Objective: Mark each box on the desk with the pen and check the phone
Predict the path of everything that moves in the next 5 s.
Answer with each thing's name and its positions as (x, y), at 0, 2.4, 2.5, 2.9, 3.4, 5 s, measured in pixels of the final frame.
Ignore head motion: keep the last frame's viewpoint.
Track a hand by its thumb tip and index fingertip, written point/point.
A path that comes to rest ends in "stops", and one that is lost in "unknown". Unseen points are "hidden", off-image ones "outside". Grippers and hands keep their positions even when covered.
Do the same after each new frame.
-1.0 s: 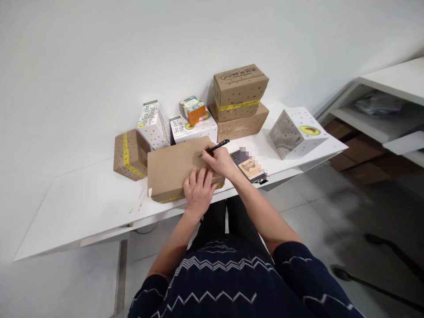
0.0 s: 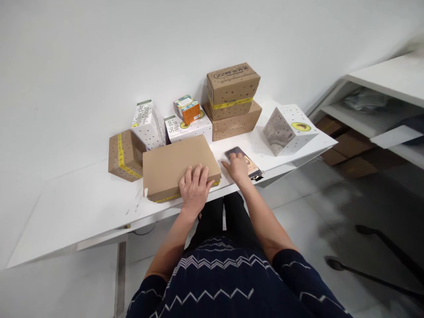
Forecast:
smartphone: (244, 163) (202, 176) (212, 172) (246, 156) (247, 163) (248, 163)
large plain cardboard box with yellow tape: (179, 168) (179, 168) (179, 168) (179, 168) (179, 168) (72, 229)
right hand: (223, 162)/(230, 158) (213, 161)/(189, 169) (225, 158)/(200, 164) (240, 160)/(247, 149) (237, 161)/(240, 155) (167, 221)/(156, 193)

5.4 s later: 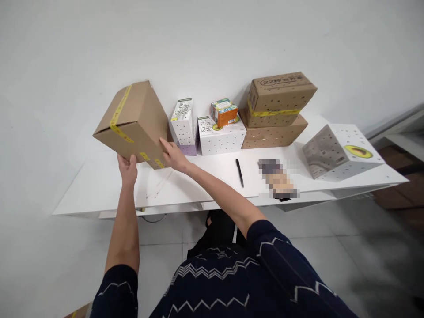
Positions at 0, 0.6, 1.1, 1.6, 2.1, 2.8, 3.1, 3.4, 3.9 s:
white dotted Super Meal box: (184, 121) (184, 121) (181, 115) (212, 172) (211, 169) (216, 171) (215, 172) stops
left hand: (133, 153)/(121, 147) (189, 145)/(172, 130) (188, 139)/(168, 122) (200, 174)/(188, 164) (196, 169)/(189, 164) (207, 187)/(191, 161) (197, 170)/(192, 160) (199, 172)/(193, 161) (206, 190)/(193, 172)
right hand: (163, 154)/(159, 139) (213, 192)/(210, 188) (241, 198)/(237, 195) (244, 176)/(247, 168) (247, 173)/(248, 166) (244, 179)/(235, 173) (235, 167)/(234, 164) (235, 169)/(234, 166) (235, 186)/(234, 176)

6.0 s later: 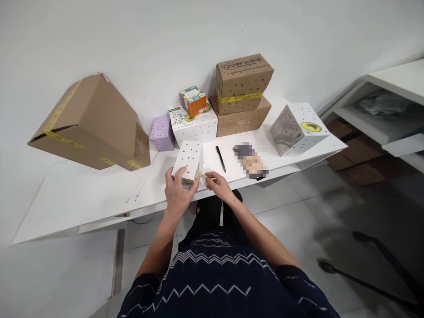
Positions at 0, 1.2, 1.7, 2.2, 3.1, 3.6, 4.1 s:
black pen: (221, 159) (233, 148) (227, 135) (207, 141) (202, 141) (218, 150) (214, 160)
left hand: (195, 179)/(184, 168) (172, 174)/(173, 163) (198, 169)/(196, 163) (198, 169)/(196, 163) (198, 168)/(196, 163) (199, 168)/(196, 163) (198, 172)/(196, 163)
right hand: (205, 178)/(205, 176) (231, 148)/(234, 153) (215, 132)/(209, 137) (193, 145)/(196, 151) (192, 149)/(194, 154) (217, 158)/(220, 159) (233, 158)/(242, 152)

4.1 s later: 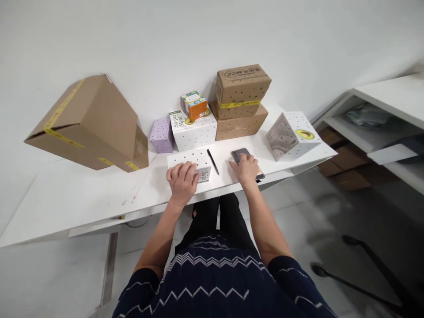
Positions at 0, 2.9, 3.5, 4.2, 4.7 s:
smartphone: (247, 164) (248, 155) (239, 160) stops
white dotted Super Meal box: (189, 166) (190, 167) (132, 182) (127, 174) (127, 174)
left hand: (198, 174)/(196, 165) (187, 180)/(174, 162) (134, 195)/(129, 185) (146, 202)/(143, 201) (170, 142)/(155, 133)
right hand: (231, 161)/(240, 156) (244, 161)/(249, 153) (234, 164)/(237, 153) (234, 167)/(233, 162) (224, 167)/(221, 167)

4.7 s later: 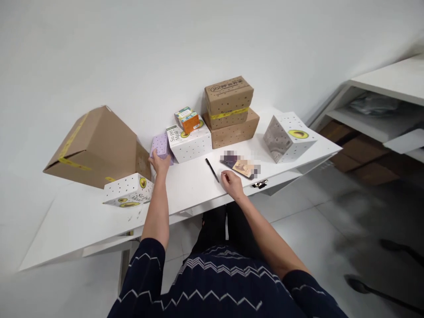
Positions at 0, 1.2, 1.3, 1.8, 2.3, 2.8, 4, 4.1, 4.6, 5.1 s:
black pen: (212, 170) (231, 163) (231, 168) (232, 183) (229, 183) (229, 181) (232, 177) (232, 177) (234, 179) (241, 172)
small purple dotted box: (161, 148) (190, 177) (190, 178) (200, 179) (201, 179) (202, 174) (202, 177) (203, 177) stops
left hand: (170, 156)/(156, 149) (186, 189)/(169, 172) (182, 185)/(170, 173) (190, 194)/(182, 179) (178, 184)/(183, 180) (192, 190)/(183, 178) (185, 195)/(181, 184) (185, 196)/(184, 186) (188, 195)/(189, 192) (189, 193)/(188, 191)
right hand: (224, 175)/(222, 175) (226, 161)/(224, 162) (227, 161)/(221, 163) (221, 174)/(217, 178) (219, 178)/(219, 177) (220, 181)/(218, 171) (225, 170)/(220, 170) (226, 169)/(221, 170) (228, 171)/(223, 171) (232, 163)/(228, 161)

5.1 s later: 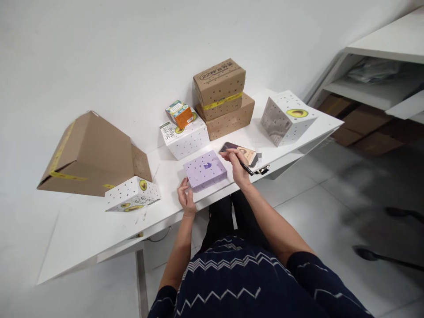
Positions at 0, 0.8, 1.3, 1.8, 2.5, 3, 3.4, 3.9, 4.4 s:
black pen: (240, 162) (217, 151) (214, 152) (225, 149) (224, 171) stops
smartphone: (241, 155) (241, 155) (241, 155) (241, 155) (239, 155) (248, 158) (215, 183) (206, 185) (207, 185)
small purple dotted box: (205, 171) (202, 171) (202, 171) (204, 170) (205, 171) (205, 171) (192, 172) hidden hidden
right hand: (230, 153)/(226, 152) (211, 155)/(210, 157) (210, 155)/(210, 157) (228, 158)/(229, 161) (233, 159)/(236, 148) (256, 152)/(240, 154) (222, 172)/(204, 177) (212, 174)/(197, 179) (212, 174)/(195, 178)

